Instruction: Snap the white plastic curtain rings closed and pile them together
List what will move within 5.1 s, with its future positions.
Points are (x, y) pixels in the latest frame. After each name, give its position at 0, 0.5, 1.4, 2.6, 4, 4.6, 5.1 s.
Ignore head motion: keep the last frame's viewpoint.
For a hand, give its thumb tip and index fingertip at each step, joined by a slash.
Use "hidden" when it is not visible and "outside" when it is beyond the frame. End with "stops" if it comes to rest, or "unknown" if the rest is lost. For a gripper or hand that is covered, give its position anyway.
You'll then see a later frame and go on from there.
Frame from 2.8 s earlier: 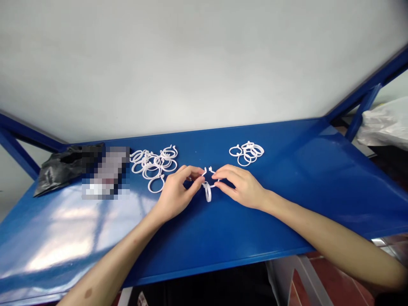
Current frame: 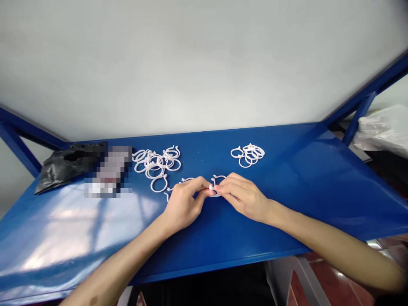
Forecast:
white plastic curtain ring: (213, 191) (249, 153) hidden hidden hidden hidden hidden
white plastic curtain ring: (221, 182) (221, 182) (218, 181) (213, 184) (231, 164) stops
left hand: (209, 187)/(211, 192) (216, 191)/(219, 182) (207, 182)/(214, 186) (211, 180)/(213, 179) (213, 189)/(212, 191) (210, 183)/(207, 180) (211, 183)/(213, 186)
right hand: (221, 194)/(215, 195) (244, 150)/(241, 149) (225, 177)/(218, 173) (221, 188)/(210, 183) (221, 180)/(216, 171) (224, 178)/(218, 176) (222, 185)/(216, 184)

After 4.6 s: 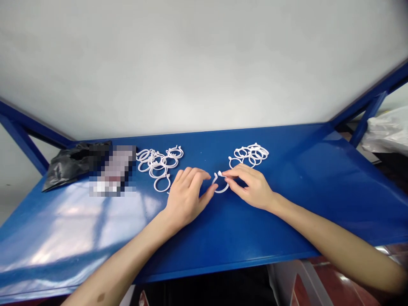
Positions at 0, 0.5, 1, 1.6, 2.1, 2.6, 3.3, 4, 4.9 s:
white plastic curtain ring: (221, 183) (218, 186) (219, 193) (240, 165) (243, 155) (243, 159) (239, 162) (239, 162) hidden
white plastic curtain ring: hidden (192, 184) (192, 184) (192, 184) (197, 186) (206, 188) (220, 183) (216, 191) (250, 156)
left hand: (214, 183)/(210, 181) (214, 183)/(217, 187) (218, 191)/(219, 198) (195, 181)/(205, 169) (197, 177)/(200, 179) (207, 180)/(209, 180) (214, 184)/(215, 179) (209, 185)/(213, 192) (177, 158)/(177, 158)
right hand: (228, 179)/(222, 177) (226, 186)/(220, 185) (225, 193)/(219, 197) (236, 163)/(233, 162) (241, 157)/(240, 149) (236, 163)/(233, 153) (228, 183)/(219, 178) (222, 195)/(214, 195) (246, 150)/(245, 146)

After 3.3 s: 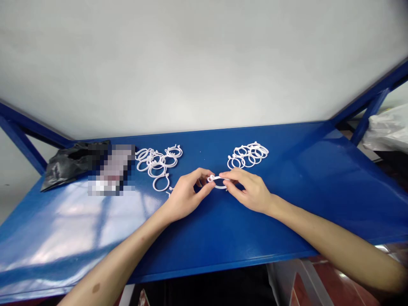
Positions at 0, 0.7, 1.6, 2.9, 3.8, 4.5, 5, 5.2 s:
white plastic curtain ring: (219, 182) (215, 190) (250, 154) hidden hidden hidden hidden hidden
white plastic curtain ring: hidden hidden hidden (224, 177) (216, 190) (254, 151) hidden hidden
white plastic curtain ring: hidden hidden hidden (196, 170) (196, 170) (194, 168) (210, 169) (216, 173)
left hand: (213, 183)/(214, 178) (208, 184)/(212, 192) (176, 157)/(176, 157) (197, 176)/(207, 168) (210, 183)/(216, 190) (197, 173)/(197, 174) (206, 177)/(208, 178) (210, 183)/(215, 183)
right hand: (227, 183)/(218, 177) (222, 195)/(213, 195) (245, 149)/(245, 145) (227, 172)/(222, 172) (223, 194)/(216, 195) (253, 143)/(251, 144) (235, 164)/(231, 162) (224, 180)/(221, 171)

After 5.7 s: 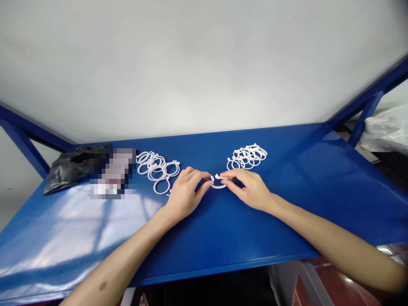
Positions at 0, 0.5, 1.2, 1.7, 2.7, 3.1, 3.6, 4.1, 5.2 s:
white plastic curtain ring: (218, 182) (215, 189) (243, 157) hidden hidden hidden hidden hidden hidden
white plastic curtain ring: hidden hidden hidden (189, 169) (199, 181) (215, 193) (217, 179) (222, 184) (217, 179)
white plastic curtain ring: hidden hidden hidden (190, 167) (195, 170) (208, 182) (200, 175) (189, 172) (189, 172)
left hand: (211, 182)/(210, 179) (207, 184)/(212, 189) (182, 168)/(176, 164) (189, 170)/(192, 162) (188, 166)/(192, 159) (205, 174)/(206, 168) (194, 170)/(196, 165) (211, 189)/(218, 181) (209, 181)/(212, 173)
right hand: (224, 182)/(220, 178) (222, 192)/(215, 190) (239, 156)/(235, 153) (228, 172)/(221, 168) (224, 181)/(217, 178) (212, 210)/(214, 189) (222, 182)/(218, 176) (224, 178)/(219, 174) (225, 184)/(215, 179)

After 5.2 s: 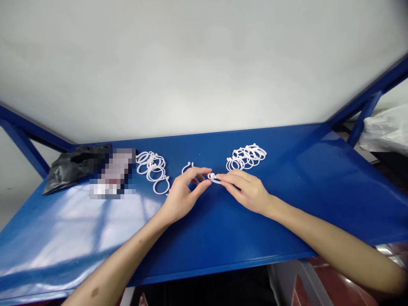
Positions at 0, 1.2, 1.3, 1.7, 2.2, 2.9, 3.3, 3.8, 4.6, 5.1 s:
white plastic curtain ring: (217, 178) (229, 169) (239, 160) (240, 158) hidden hidden hidden hidden hidden hidden
white plastic curtain ring: (189, 171) (189, 171) (189, 171) (195, 175) (214, 186) (213, 191) (220, 184) (219, 185) (215, 191) (214, 190)
left hand: (209, 180)/(212, 173) (198, 171)/(199, 163) (191, 169)/(190, 162) (190, 170)/(189, 173) (208, 180)/(207, 186) (210, 183)/(213, 180) (209, 185)/(217, 175) (215, 183)/(218, 183) (210, 186)/(215, 187) (208, 181)/(211, 180)
right hand: (225, 184)/(215, 178) (232, 166)/(226, 165) (238, 157)/(233, 155) (240, 156)/(236, 152) (220, 189)/(216, 182) (216, 193)/(215, 193) (225, 178)/(218, 174) (228, 181)/(217, 177) (219, 195)/(208, 194) (219, 187)/(208, 183)

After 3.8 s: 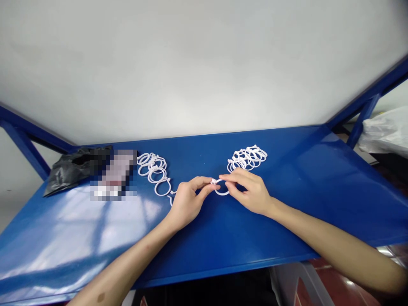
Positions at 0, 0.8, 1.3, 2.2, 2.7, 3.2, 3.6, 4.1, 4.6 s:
white plastic curtain ring: (221, 187) (216, 192) (214, 188) (269, 164) (267, 165) stops
white plastic curtain ring: (175, 199) (175, 199) (177, 200) (178, 202) (197, 194) (215, 197) (220, 188) (218, 198) (259, 169)
left hand: (216, 184)/(219, 185) (211, 187)/(216, 188) (209, 182)/(213, 182) (177, 189)/(178, 187) (203, 179)/(205, 179) (219, 188)/(217, 183) (215, 182)/(216, 178) (211, 187)/(217, 190) (172, 178)/(183, 169)
right hand: (229, 182)/(219, 179) (221, 197)/(210, 195) (221, 189)/(209, 185) (268, 158)/(267, 159) (255, 157)/(252, 157) (220, 197)/(222, 189) (226, 186)/(221, 177) (224, 197)/(214, 193) (256, 160)/(252, 160)

